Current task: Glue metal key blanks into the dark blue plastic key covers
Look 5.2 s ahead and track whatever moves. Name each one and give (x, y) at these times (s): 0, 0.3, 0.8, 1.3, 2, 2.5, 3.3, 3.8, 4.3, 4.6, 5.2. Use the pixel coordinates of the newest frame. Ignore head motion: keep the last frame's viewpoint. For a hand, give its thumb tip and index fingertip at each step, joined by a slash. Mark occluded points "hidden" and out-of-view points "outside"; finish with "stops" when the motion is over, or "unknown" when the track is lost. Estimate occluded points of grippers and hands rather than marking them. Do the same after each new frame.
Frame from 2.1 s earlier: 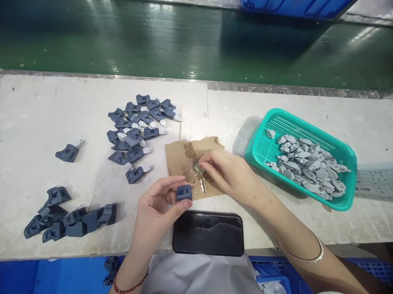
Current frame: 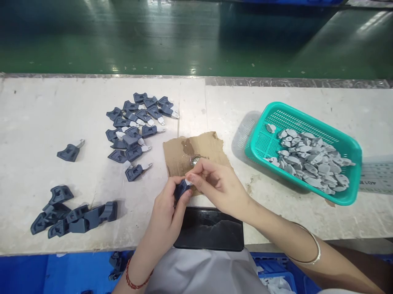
dark blue plastic key cover: (181, 189) (180, 189) (178, 189) (150, 171) (134, 163) stops
light grey key blank: (189, 181) (189, 183) (173, 172) (160, 164) (146, 161) stops
dark blue plastic key cover: (109, 212) (109, 212) (109, 212) (109, 212) (109, 212) (93, 218) (177, 187) (178, 189) (182, 190) (182, 191) (177, 192)
light grey key blank: hidden hidden hidden hidden (273, 122) (245, 159) (193, 162) (200, 161) (192, 180) (189, 184) (179, 179)
left hand: (187, 189)/(190, 185) (188, 188)/(192, 184) (185, 186)/(189, 187) (157, 173)/(157, 162) (106, 205)/(95, 186) (112, 208)/(104, 197) (183, 185)/(188, 183) (180, 186)/(187, 180) (185, 188)/(190, 196) (185, 187)/(191, 196) (180, 186)/(189, 191)
right hand: (186, 175)/(190, 185) (187, 176)/(190, 182) (183, 178)/(190, 185) (273, 121)/(268, 121) (268, 125)/(269, 121) (246, 149)/(248, 158) (194, 160)/(206, 168) (197, 155)/(210, 164) (183, 177)/(199, 179) (181, 180)/(200, 183) (179, 202)/(178, 170)

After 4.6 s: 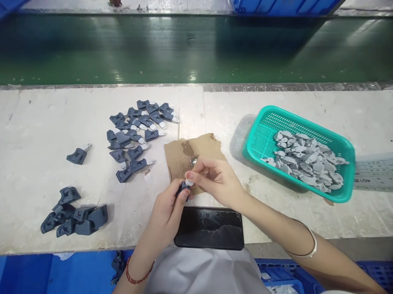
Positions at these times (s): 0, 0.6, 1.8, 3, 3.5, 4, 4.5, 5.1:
dark blue plastic key cover: (183, 190) (178, 191) (137, 186) stops
light grey key blank: (189, 182) (180, 179) (147, 176) stops
dark blue plastic key cover: hidden hidden hidden (109, 189) (169, 189) (183, 188) stops
light grey key blank: hidden hidden hidden hidden hidden (221, 153) (204, 157) (207, 160)
left hand: (186, 187)/(191, 196) (181, 185)/(189, 191) (127, 186)/(126, 181) (120, 185)/(109, 173) (175, 193)/(174, 182) (188, 192)/(190, 181) (185, 188)/(186, 181) (188, 187)/(189, 180)
right hand: (181, 178)/(199, 182) (180, 199)/(179, 170) (263, 140)/(261, 136) (257, 154)/(251, 153) unknown

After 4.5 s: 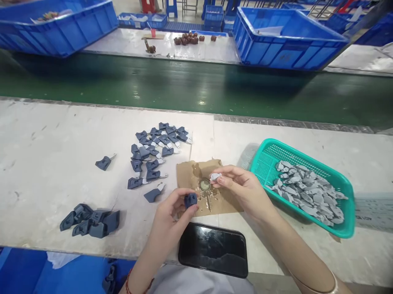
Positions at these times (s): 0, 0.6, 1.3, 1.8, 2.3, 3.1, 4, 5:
dark blue plastic key cover: (191, 200) (193, 202) (187, 210) (185, 203) (192, 204) (194, 204) (193, 204) (96, 182)
light grey key blank: (216, 176) (218, 180) (204, 206) (212, 182) (207, 186) (209, 186) (198, 199) (106, 176)
left hand: (196, 202)/(197, 197) (198, 203)/(199, 196) (200, 203)/(200, 213) (191, 203)/(195, 197) (199, 203)/(203, 207) (199, 202)/(201, 209) (199, 204)/(201, 212) (103, 181)/(100, 174)
right hand: (215, 177)/(213, 174) (217, 176)/(211, 173) (197, 214)/(202, 210) (211, 186)/(209, 185) (208, 189)/(205, 189) (208, 187)/(207, 184) (199, 200)/(198, 203) (279, 179)/(279, 170)

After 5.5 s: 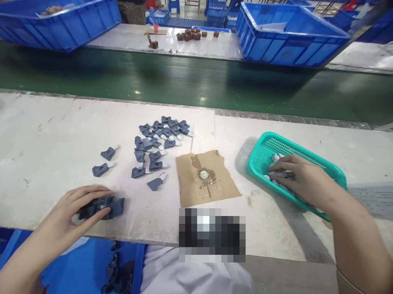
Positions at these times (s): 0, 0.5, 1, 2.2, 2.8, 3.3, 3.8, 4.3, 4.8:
dark blue plastic key cover: hidden hidden (191, 189) (198, 193) (198, 194) (197, 195) (196, 195) (196, 194) (179, 189)
light grey key blank: hidden (273, 164) (222, 169) (208, 171) (211, 170) (206, 185) (203, 187) (204, 187) (188, 181)
right hand: (272, 175)/(269, 173) (275, 151)/(262, 162) (218, 161)/(218, 169) (205, 169)/(211, 176) (209, 166)/(211, 172) (204, 179)/(205, 184) (201, 182)/(204, 192) (204, 178)/(209, 191) (243, 158)/(238, 171)

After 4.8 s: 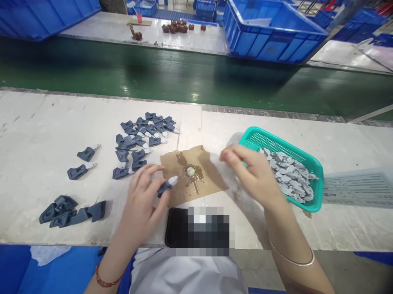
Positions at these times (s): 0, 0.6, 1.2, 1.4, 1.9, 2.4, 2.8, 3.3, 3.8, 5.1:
dark blue plastic key cover: (164, 189) (136, 165) stops
light grey key blank: (173, 180) (143, 157) stops
dark blue plastic key cover: (97, 211) (97, 211) (97, 211) (97, 210) (133, 202) (157, 196) (173, 193) (166, 199) (173, 194) (178, 193)
light grey key blank: hidden (254, 159) (246, 150) (251, 151) (245, 157) (238, 147) (193, 172) (192, 170) (193, 170) (189, 178)
left hand: (166, 189)/(169, 187) (141, 167)/(140, 153) (93, 222)/(96, 204) (101, 215)/(100, 203) (138, 207)/(133, 195) (165, 197)/(160, 189) (173, 195)/(171, 191) (168, 201)/(172, 191) (176, 197)/(176, 189) (180, 195)/(183, 191)
right hand: (226, 154)/(222, 168) (254, 160)/(256, 162) (245, 155)/(244, 151) (247, 158)/(247, 154) (239, 159)/(243, 160) (234, 149)/(235, 143) (192, 173)/(187, 172) (191, 172)/(187, 171) (192, 170)/(187, 170) (186, 177)/(185, 173)

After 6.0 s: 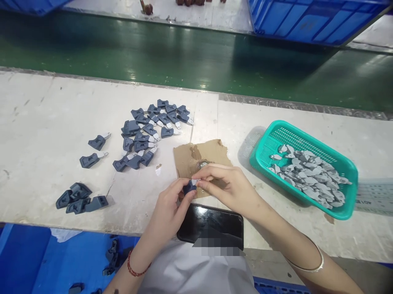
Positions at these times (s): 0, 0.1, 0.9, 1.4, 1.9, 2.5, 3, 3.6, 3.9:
dark blue plastic key cover: (189, 188) (189, 189) (181, 187) (132, 159) stops
light grey key blank: (195, 182) (195, 183) (191, 182) (142, 159) stops
dark blue plastic key cover: (97, 203) (97, 203) (97, 203) (97, 203) (97, 203) (101, 204) (104, 198) (186, 183) (192, 185)
light grey key blank: hidden hidden hidden hidden (284, 145) (226, 165) (218, 163) (214, 164) (220, 167)
left hand: (193, 190)/(197, 187) (193, 191)/(198, 187) (181, 188)/(186, 180) (132, 162)/(134, 149) (97, 199)/(92, 175) (106, 204)/(112, 187) (118, 198)/(106, 181) (192, 186)/(190, 178) (197, 190)/(198, 180)
right hand: (196, 182)/(191, 184) (196, 183)/(191, 183) (212, 184)/(206, 182) (285, 158)/(279, 155) (280, 146)/(279, 142) (226, 161)/(225, 162) (216, 158)/(216, 162) (214, 160)/(211, 163) (218, 158)/(214, 167)

